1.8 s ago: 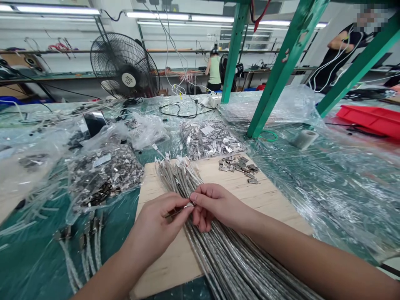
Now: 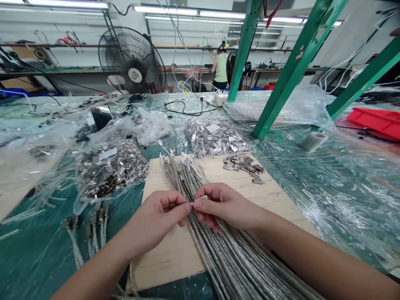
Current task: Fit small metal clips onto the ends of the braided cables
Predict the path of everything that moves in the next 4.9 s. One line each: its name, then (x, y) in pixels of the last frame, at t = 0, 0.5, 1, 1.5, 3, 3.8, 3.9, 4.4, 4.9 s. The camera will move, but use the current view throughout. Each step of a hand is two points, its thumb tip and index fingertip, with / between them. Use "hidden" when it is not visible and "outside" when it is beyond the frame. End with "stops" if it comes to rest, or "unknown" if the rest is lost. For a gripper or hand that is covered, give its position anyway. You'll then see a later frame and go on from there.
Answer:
braided silver cable: (132, 275) (132, 275) (132, 272) (129, 274) (129, 272) (99, 250) hidden hidden hidden
braided silver cable: hidden hidden hidden hidden hidden hidden hidden (177, 238) (146, 264)
left hand: (193, 205)/(188, 221) (195, 202)/(190, 221) (194, 202)/(189, 217) (190, 216)/(187, 227) (192, 206)/(185, 220) (138, 184)/(134, 182) (174, 198)/(166, 205) (172, 192)/(173, 185) (182, 184)/(185, 176)
right hand: (193, 202)/(199, 210) (197, 193)/(200, 210) (196, 192)/(199, 210) (191, 207)/(199, 220) (197, 192)/(199, 215) (192, 218)/(193, 211) (194, 217)/(194, 212) (194, 216)/(191, 215) (197, 192)/(193, 191)

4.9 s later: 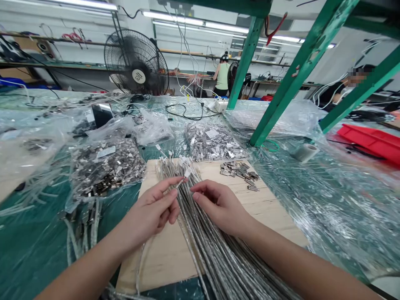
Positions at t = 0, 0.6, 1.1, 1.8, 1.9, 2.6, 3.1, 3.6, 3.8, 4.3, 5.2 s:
braided silver cable: (139, 265) (135, 274) (130, 280) (129, 286) (127, 286) (132, 261) (126, 262) (124, 278) (125, 285) (127, 277) (127, 274)
small metal clip: hidden hidden hidden hidden hidden hidden hidden (199, 189) (193, 193) (191, 197) (194, 203)
left hand: (181, 186)/(184, 179) (192, 203)/(193, 213) (192, 206)/(188, 228) (192, 209)/(191, 222) (192, 207)/(193, 219) (179, 185)/(185, 196) (166, 183)/(178, 188) (187, 195)/(190, 213) (190, 196)/(190, 216) (190, 198)/(187, 220) (190, 203)/(186, 220)
right hand: (195, 195)/(191, 193) (195, 195)/(198, 200) (195, 204)/(196, 207) (194, 204)/(195, 209) (193, 202)/(195, 207) (233, 167)/(229, 168) (219, 178)/(217, 181) (199, 187)/(201, 186) (197, 188)/(199, 189) (193, 190)/(195, 191) (193, 193)/(204, 215)

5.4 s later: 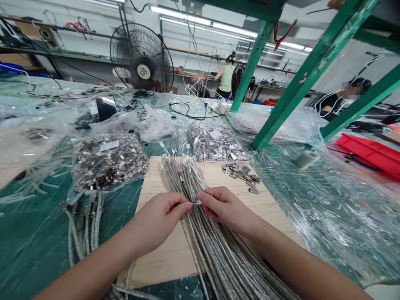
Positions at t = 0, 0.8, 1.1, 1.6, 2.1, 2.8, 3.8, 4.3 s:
braided silver cable: (129, 275) (132, 268) (134, 267) (132, 274) (125, 277) (126, 274) (144, 237) (147, 231)
small metal clip: (197, 203) (198, 207) (197, 202) (198, 202) (198, 200) (198, 212) (199, 197) (201, 195)
left hand: (193, 201)/(184, 217) (197, 198)/(197, 224) (198, 197)/(194, 219) (199, 199)/(193, 219) (194, 196)/(192, 221) (193, 217)/(190, 225) (117, 178)/(123, 178) (172, 183)/(173, 177)
right hand: (197, 193)/(209, 214) (197, 192)/(209, 215) (197, 191)/(205, 212) (198, 192)/(204, 214) (199, 190)/(201, 212) (200, 214)/(197, 223) (200, 190)/(193, 196) (203, 185)/(193, 192)

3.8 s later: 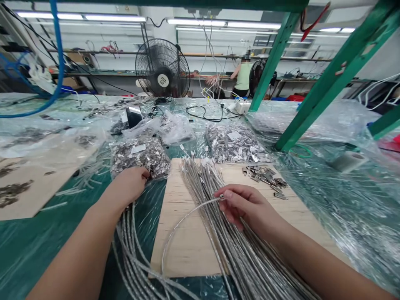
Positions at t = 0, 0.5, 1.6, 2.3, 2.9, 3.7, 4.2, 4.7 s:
braided silver cable: (173, 231) (176, 226) (202, 202) (205, 202) (214, 198) (207, 206) stops
small metal clip: hidden hidden (212, 197) (215, 199) (217, 197) (219, 201) stops
left hand: (146, 177)/(150, 178) (195, 183)/(196, 177) (214, 202)/(218, 196) (216, 205)/(219, 198) (216, 203)/(221, 200) (219, 207)/(226, 204) (222, 210)/(232, 208) (219, 211)/(228, 206)
right hand: (224, 191)/(216, 197) (226, 187)/(215, 193) (226, 201)/(219, 186) (224, 195)/(225, 216) (221, 196)/(224, 216) (221, 199)/(227, 216) (224, 195)/(227, 217) (223, 194)/(226, 216)

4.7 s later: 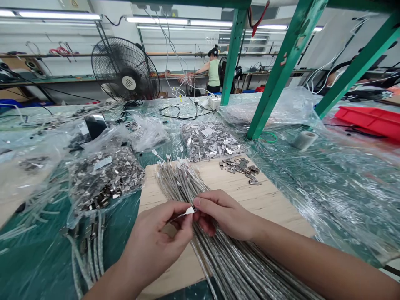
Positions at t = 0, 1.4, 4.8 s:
braided silver cable: (179, 217) (137, 283) hidden
left hand: (190, 218)/(198, 211) (189, 206)/(190, 229) unknown

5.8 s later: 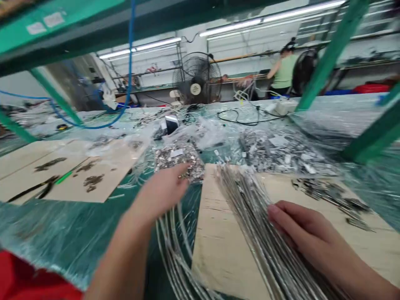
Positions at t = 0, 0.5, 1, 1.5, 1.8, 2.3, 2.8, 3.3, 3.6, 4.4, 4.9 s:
braided silver cable: hidden hidden hidden (258, 248) (258, 250) (245, 243) (239, 269) (235, 273) (234, 275) (236, 269) (229, 269)
left hand: (186, 180)/(189, 167) (215, 198)/(205, 206) (225, 189)/(219, 189) (224, 188)/(218, 190) (224, 190)/(221, 180) (219, 177)/(214, 162) (262, 201)/(265, 207) (272, 211)/(271, 222) (275, 208)/(274, 224) (286, 218)/(287, 234) (291, 237)/(278, 240)
right hand: (276, 210)/(288, 235) (271, 209)/(284, 231) (271, 210)/(284, 233) (271, 210)/(285, 232) (270, 211)/(286, 233) (270, 212)/(285, 233) (279, 205)/(276, 207) (278, 207)/(278, 210) (277, 205)/(275, 209) (280, 209)/(284, 217) (275, 221)/(285, 227)

